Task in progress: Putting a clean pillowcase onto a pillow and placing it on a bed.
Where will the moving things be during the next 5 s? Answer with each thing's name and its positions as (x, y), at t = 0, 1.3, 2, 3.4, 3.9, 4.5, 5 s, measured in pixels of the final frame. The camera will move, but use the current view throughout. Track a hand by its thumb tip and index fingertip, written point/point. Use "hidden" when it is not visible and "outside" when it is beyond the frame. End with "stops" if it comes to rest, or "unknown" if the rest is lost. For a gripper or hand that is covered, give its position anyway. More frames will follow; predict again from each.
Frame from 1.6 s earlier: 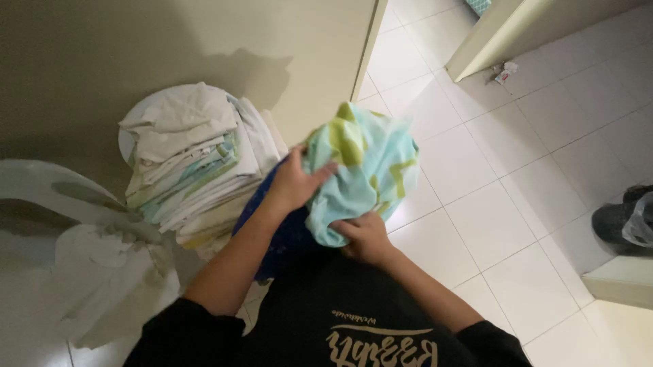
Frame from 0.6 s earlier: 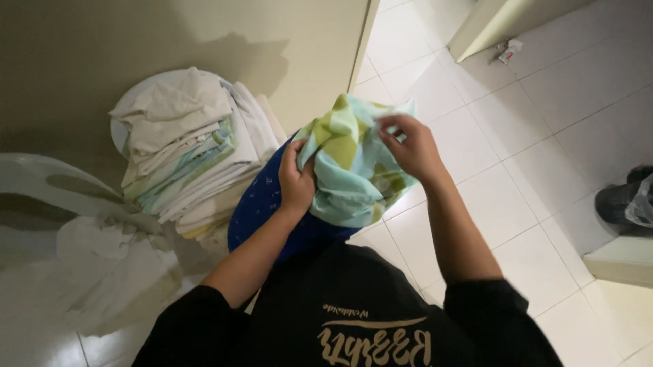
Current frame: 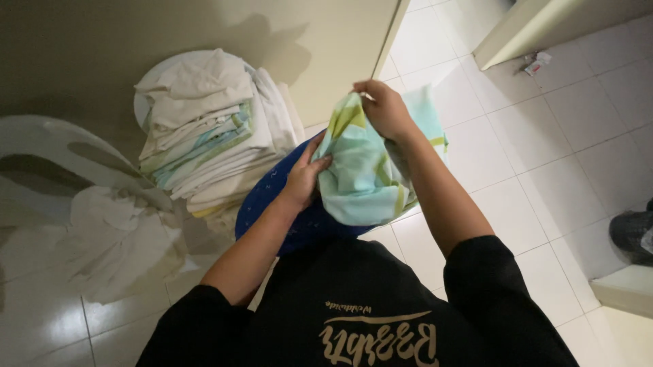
light blue and green patterned pillowcase: (369, 163) (375, 136) (366, 137) (326, 147) (351, 145) (272, 118) (274, 105)
dark blue pillow: (286, 204) (309, 202) (304, 203) (303, 224) (312, 222) (292, 193) (301, 180)
left hand: (330, 159)/(331, 133) (324, 125)/(324, 111) (316, 145)/(314, 111) (258, 166)/(267, 161) (274, 151)/(278, 153) (364, 148)/(357, 121) (345, 136)/(345, 110)
right hand: (370, 98)/(358, 91) (394, 176)/(391, 171) (383, 135)/(382, 128) (328, 136)/(320, 122) (402, 154)/(422, 139) (379, 156)/(366, 134) (525, 366)/outside

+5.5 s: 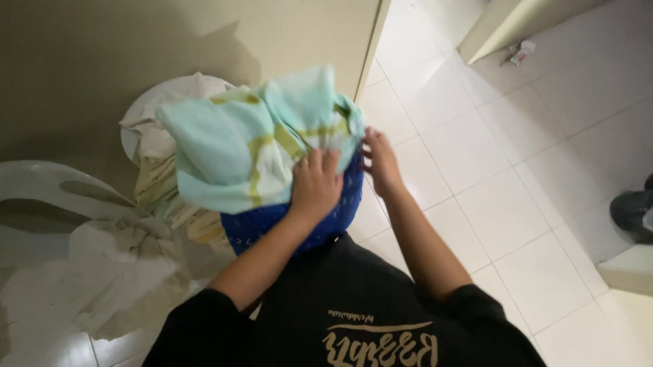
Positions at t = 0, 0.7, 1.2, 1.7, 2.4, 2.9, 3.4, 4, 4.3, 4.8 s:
light blue and green patterned pillowcase: (260, 141) (247, 173) (273, 179) (262, 186) (260, 176) (292, 176) (275, 179) (241, 171) (231, 168) (273, 155)
dark blue pillow: (294, 209) (308, 239) (321, 236) (315, 249) (308, 245) (326, 239) (315, 243) (287, 242) (284, 239) (300, 230)
left hand: (340, 177)/(336, 152) (333, 135)/(314, 110) (335, 163)/(332, 155) (306, 170)/(316, 151) (340, 172)/(335, 149) (355, 180)/(362, 170) (343, 183)/(340, 175) (291, 184)/(285, 161) (273, 160)/(276, 141) (264, 144)/(255, 135)
right hand: (372, 131)/(364, 132) (351, 185)/(339, 160) (373, 177)/(381, 138) (366, 204)/(347, 140) (360, 177)/(355, 140) (394, 145)/(389, 142) (377, 164)/(378, 145) (334, 156)/(329, 146) (332, 159)/(330, 143) (350, 153)/(339, 152)

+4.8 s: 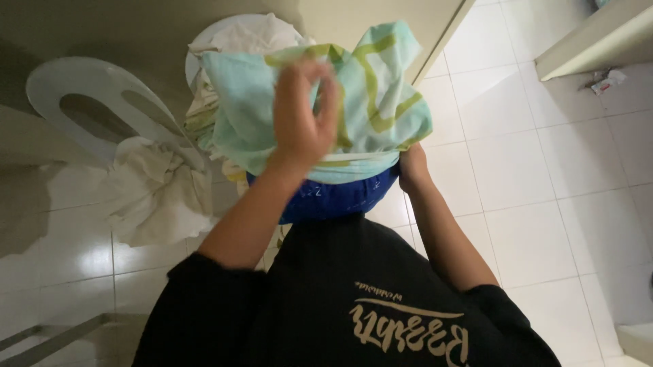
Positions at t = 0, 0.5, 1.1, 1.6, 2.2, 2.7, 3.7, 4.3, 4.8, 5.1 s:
light blue and green patterned pillowcase: (332, 110) (304, 130) (315, 135) (308, 136) (328, 171) (329, 169) (344, 170) (346, 172) (343, 174) (351, 175)
dark blue pillow: (332, 196) (293, 209) (294, 213) (270, 207) hidden hidden hidden hidden hidden hidden
left hand: (337, 86)/(331, 74) (402, 196)/(407, 187) (386, 202)/(390, 197) (399, 219)/(401, 213) (383, 148)/(385, 116) (393, 123)/(379, 112) (407, 131)/(402, 133) (408, 123)/(401, 130) (419, 121)/(404, 131) (421, 119)/(406, 118)
right hand: (403, 131)/(390, 129) (402, 138)/(395, 131) (416, 134)/(405, 126) (388, 151)/(384, 134) (396, 165)/(384, 152) (399, 171)/(401, 139) (428, 163)/(430, 140) (425, 168)/(435, 130) (411, 171)/(438, 135) (435, 172)/(450, 138)

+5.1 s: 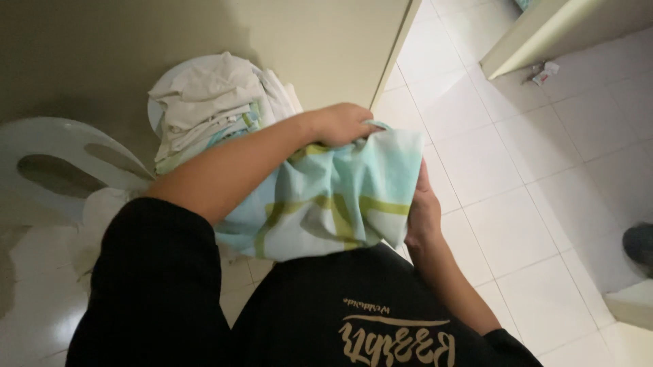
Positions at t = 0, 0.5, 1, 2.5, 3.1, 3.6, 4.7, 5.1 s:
light blue and green patterned pillowcase: (324, 192) (326, 188) (328, 187) (340, 184) (330, 190) (337, 187) (317, 180) (322, 195)
dark blue pillow: hidden hidden hidden (422, 134) (401, 129) (405, 127) (304, 132) (274, 133)
left hand: (380, 131)/(368, 132) (368, 134)/(371, 126) (373, 143)/(379, 129) (372, 133)/(387, 134) (375, 154)/(389, 149) (380, 141)/(391, 130) (368, 132)/(370, 132) (356, 157)/(363, 159)
right hand: (400, 178)/(408, 145) (407, 169)/(394, 152) (388, 162)/(402, 131) (406, 165)/(394, 154) (394, 196)/(384, 175) (401, 181)/(402, 164) (387, 178)/(377, 163) (405, 162)/(389, 157)

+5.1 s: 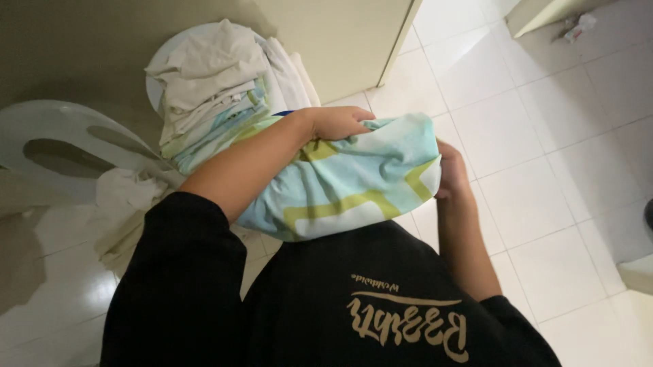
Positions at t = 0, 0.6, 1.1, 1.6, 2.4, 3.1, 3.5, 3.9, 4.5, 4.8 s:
light blue and green patterned pillowcase: (337, 178) (330, 166) (288, 144) (332, 139) (348, 105) (392, 135) (405, 161) (399, 156) (403, 137) (401, 109)
dark blue pillow: (284, 113) (368, 96) (289, 220) (268, 201) (315, 198) (299, 175) (306, 173) (295, 174) (300, 165) (308, 161)
left hand: (374, 137)/(381, 138) (380, 104)/(378, 87) (364, 131)/(362, 126) (371, 175)/(380, 165) (265, 143)/(281, 146) (331, 152)/(339, 141) (350, 185)/(358, 174) (353, 154)/(335, 133) (350, 160)/(351, 141) (337, 121)/(351, 116)
right hand: (428, 141)/(410, 136) (402, 170)/(381, 164) (404, 113)/(379, 109) (412, 129)/(402, 121) (345, 171)/(349, 141) (379, 194)/(373, 184) (383, 125)/(387, 94) (383, 125)/(389, 122) (391, 59)/(396, 60) (367, 142)/(377, 98)

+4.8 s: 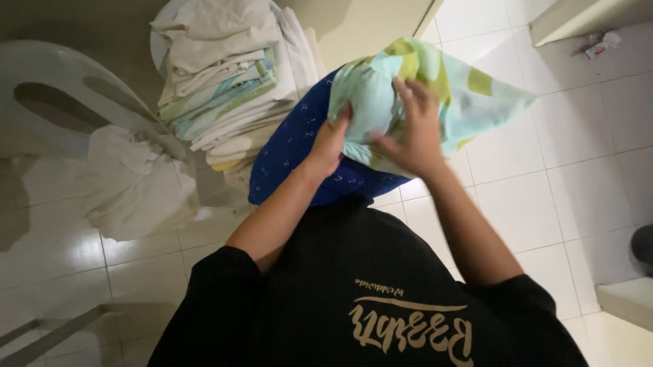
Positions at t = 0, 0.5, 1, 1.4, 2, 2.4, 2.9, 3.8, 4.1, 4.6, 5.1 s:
light blue and green patterned pillowcase: (413, 104) (418, 114) (432, 142) (431, 183) (420, 221) (446, 321) (452, 283) (562, 164) (600, 80) outside outside
dark blue pillow: (311, 145) (311, 146) (320, 156) (316, 165) (299, 162) (372, 215) (425, 200) (573, 85) outside outside outside
left hand: (346, 107)/(360, 104) (355, 126)/(363, 121) (376, 151)/(382, 149) (375, 164)/(385, 167) (367, 168)/(380, 168) (433, 205)/(436, 212) (461, 203)/(453, 199) (527, 106)/(519, 120) (547, 51)/(526, 63) outside/(584, 2) outside
right hand: (375, 133)/(392, 88) (368, 159)/(403, 98) (386, 158)/(400, 135) (385, 178)/(402, 165) (423, 187)/(440, 188) (490, 316)/(499, 321) (517, 280)/(507, 270) outside outside outside outside

